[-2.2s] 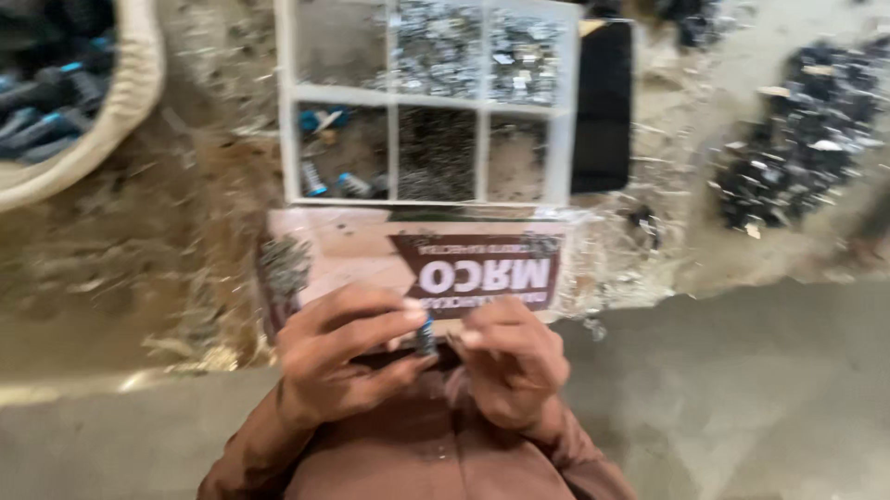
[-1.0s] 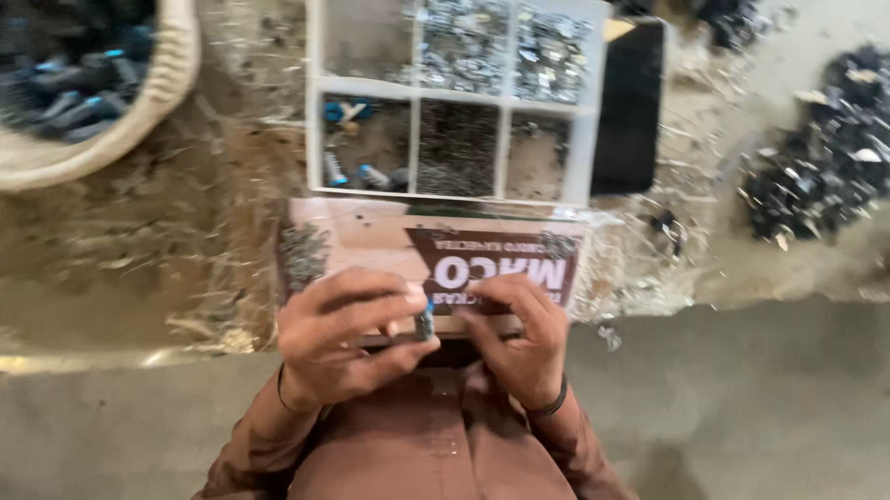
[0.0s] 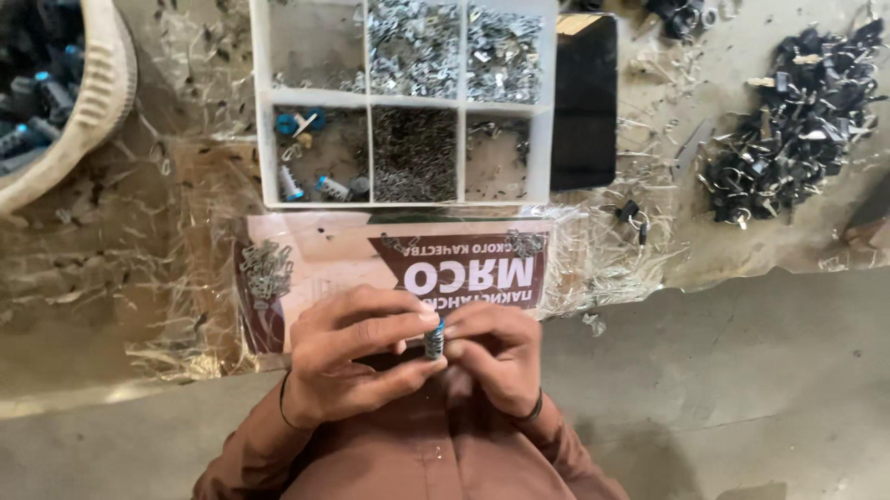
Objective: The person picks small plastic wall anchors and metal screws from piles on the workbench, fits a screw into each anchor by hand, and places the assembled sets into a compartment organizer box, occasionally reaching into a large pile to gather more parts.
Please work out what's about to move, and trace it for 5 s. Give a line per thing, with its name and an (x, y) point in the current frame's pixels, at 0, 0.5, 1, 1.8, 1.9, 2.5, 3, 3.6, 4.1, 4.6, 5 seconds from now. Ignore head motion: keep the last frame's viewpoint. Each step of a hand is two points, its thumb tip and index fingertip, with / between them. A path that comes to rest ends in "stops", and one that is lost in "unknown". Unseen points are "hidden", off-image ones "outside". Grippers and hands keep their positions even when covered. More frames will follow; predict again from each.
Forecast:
grey lock cylinder with blue cap: (434, 339) (417, 336) (410, 325) (445, 339) (438, 338) (442, 330) (466, 313) (465, 306) (444, 313) (443, 309) (425, 322)
black-headed key set: (633, 218) (633, 218) (633, 218) (633, 218) (633, 218) (633, 218) (633, 218) (540, 307) (494, 313) (489, 313) (474, 317)
left hand: (429, 359)/(422, 317) (420, 356)/(407, 311) (413, 348)/(396, 297) (441, 357)/(436, 317) (437, 356)/(430, 313) (437, 351)/(433, 307) (446, 331)/(462, 305) (458, 313)/(465, 292) (432, 322)/(445, 304) (434, 315)/(437, 295) (422, 327)/(427, 311)
right hand: (454, 351)/(451, 343) (427, 299)/(422, 280) (481, 304)/(530, 263) (473, 331)/(495, 327) (462, 334)/(488, 330) (461, 339)/(464, 322) (536, 295)/(551, 275) (543, 303)/(558, 286) (490, 318)/(507, 298) (483, 318)/(498, 301) (475, 320)/(486, 302)

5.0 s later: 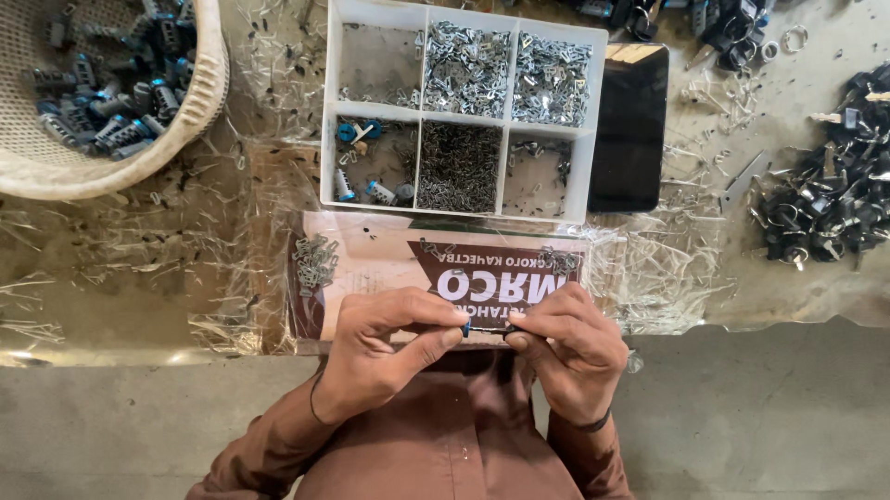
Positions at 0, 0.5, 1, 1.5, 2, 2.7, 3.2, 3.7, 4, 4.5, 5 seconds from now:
grey lock cylinder with blue cap: (456, 329) (458, 335) (471, 347) (468, 346) (460, 326) hidden hidden hidden hidden hidden hidden
black-headed key set: (505, 331) (501, 334) (492, 347) (498, 344) (488, 329) hidden hidden hidden hidden hidden hidden
left hand: (453, 334)/(459, 319) (453, 335)/(458, 321) (469, 351)/(464, 334) (466, 358)/(460, 330) (454, 342)/(456, 307) (345, 278)/(345, 264) (357, 276)/(359, 259) (351, 259)/(352, 242) (354, 261)/(353, 242) (388, 266)/(386, 241) (394, 270)/(389, 244)
right hand: (505, 334)/(518, 317) (495, 338)/(512, 320) (486, 349)/(504, 334) (490, 348)/(501, 326) (491, 319)/(488, 310) (614, 184)/(593, 170) (730, 203)/(756, 182) (812, 112)/(812, 98) outside (783, 175)/(803, 169) (855, 72)/(875, 41)

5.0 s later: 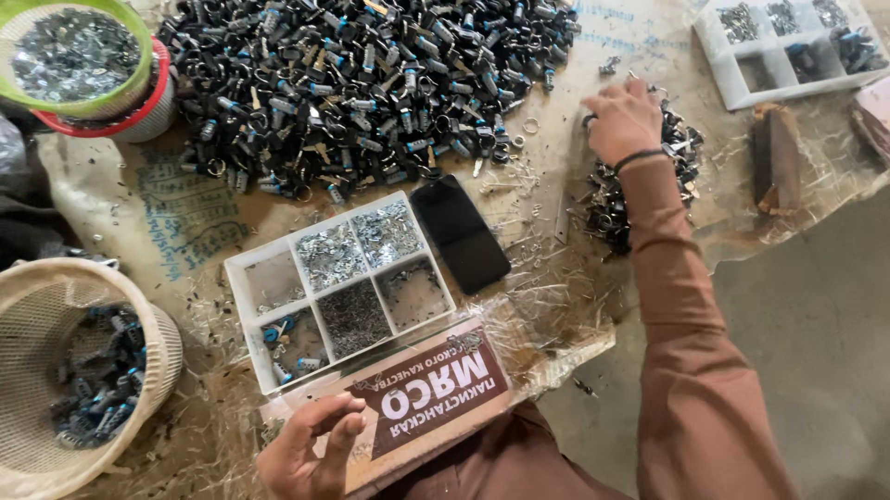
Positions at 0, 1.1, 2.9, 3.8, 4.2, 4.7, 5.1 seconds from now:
black-headed key set: hidden (561, 283) (547, 290) (537, 293) stops
grey lock cylinder with blue cap: hidden hidden hidden (312, 366) (337, 370) (405, 380) (399, 371)
left hand: (352, 419)/(341, 400) (261, 462)/(242, 450) unknown
right hand: (594, 120)/(588, 102) (560, 301)/(572, 301) (546, 300)/(551, 281) (408, 415)/(408, 404) (414, 388)/(414, 366) (422, 380)/(413, 359) (409, 382)/(404, 353)

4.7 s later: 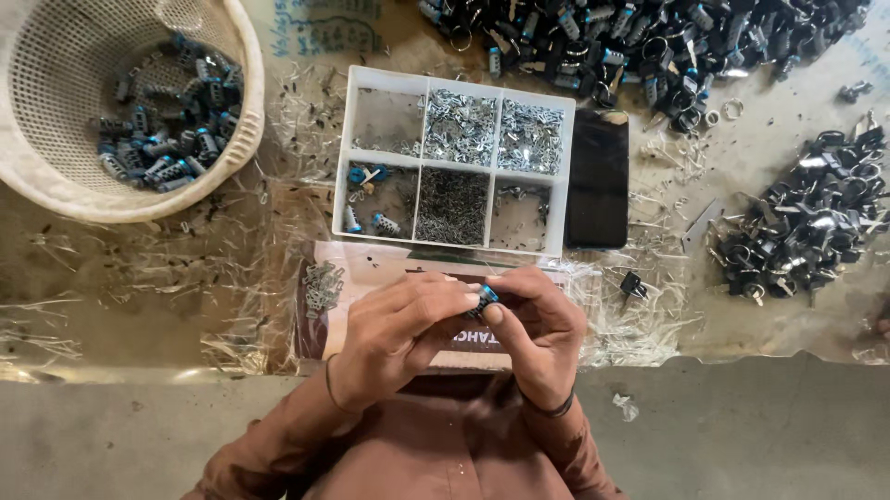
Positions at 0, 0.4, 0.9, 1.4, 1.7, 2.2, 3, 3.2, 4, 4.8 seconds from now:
grey lock cylinder with blue cap: (481, 300) (481, 289) (445, 207) (450, 209) (447, 206) (446, 208) (444, 206) (445, 207) stops
left hand: (462, 319)/(467, 293) (463, 307)/(479, 276) (454, 226)/(436, 194) (447, 227)/(437, 188) (448, 225)/(434, 185) (448, 227)/(434, 189) (444, 224)/(437, 190) (441, 224)/(436, 192) (444, 226)/(446, 202) (447, 226)/(441, 197)
right hand: (492, 308)/(492, 283) (478, 302)/(489, 273) (469, 206)/(477, 186) (466, 200)/(470, 188) (465, 204)/(464, 185) (463, 189)/(465, 176) (463, 224)/(465, 207) (464, 225)/(466, 209) (464, 229)/(467, 214) (466, 219)/(467, 209)

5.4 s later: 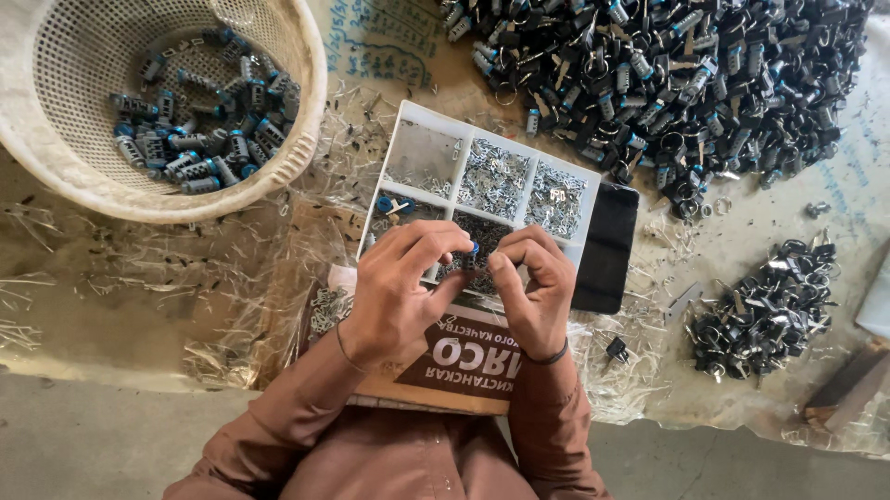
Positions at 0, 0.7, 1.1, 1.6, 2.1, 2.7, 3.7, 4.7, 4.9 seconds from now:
right hand: (494, 257)/(501, 269) (498, 258)/(499, 265) (477, 240)/(485, 224) (483, 253)/(483, 246) (475, 266)/(477, 255) (486, 266)/(488, 262) (475, 242)/(478, 229) (480, 262)/(483, 257) (495, 245)/(508, 231)

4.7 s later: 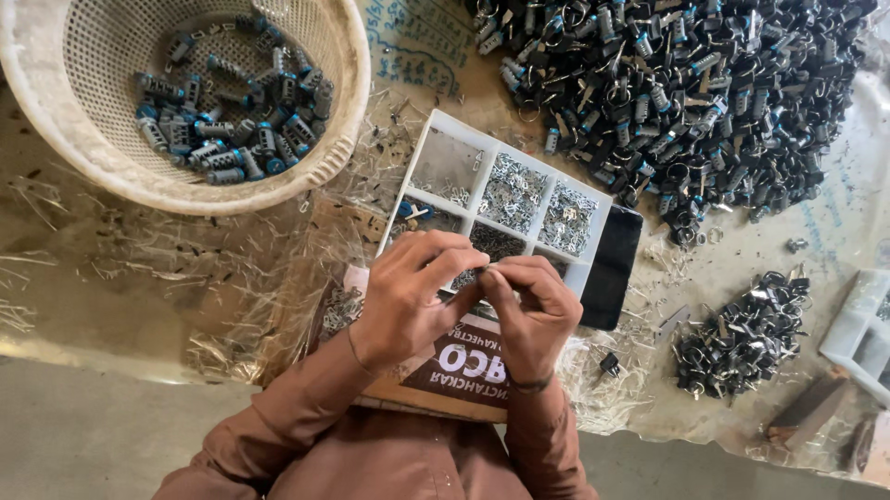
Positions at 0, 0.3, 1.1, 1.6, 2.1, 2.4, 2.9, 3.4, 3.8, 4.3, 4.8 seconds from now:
left hand: (483, 283)/(480, 258) (482, 288)/(480, 255) (475, 280)/(479, 248) (474, 286)/(489, 262) (478, 297)/(492, 274) (482, 299)/(485, 262) (480, 293)/(486, 264) (481, 287)/(479, 253) (479, 287)/(480, 252) (476, 281)/(482, 247) (476, 275)/(486, 246)
right hand: (491, 274)/(494, 269) (508, 259)/(522, 246) (492, 275)/(496, 266) (498, 287)/(499, 275) (492, 295)/(496, 285) (501, 285)/(500, 280) (497, 288)/(500, 280) (492, 255)/(496, 243) (483, 258)/(484, 246) (497, 273)/(509, 260) (495, 274)/(499, 268)

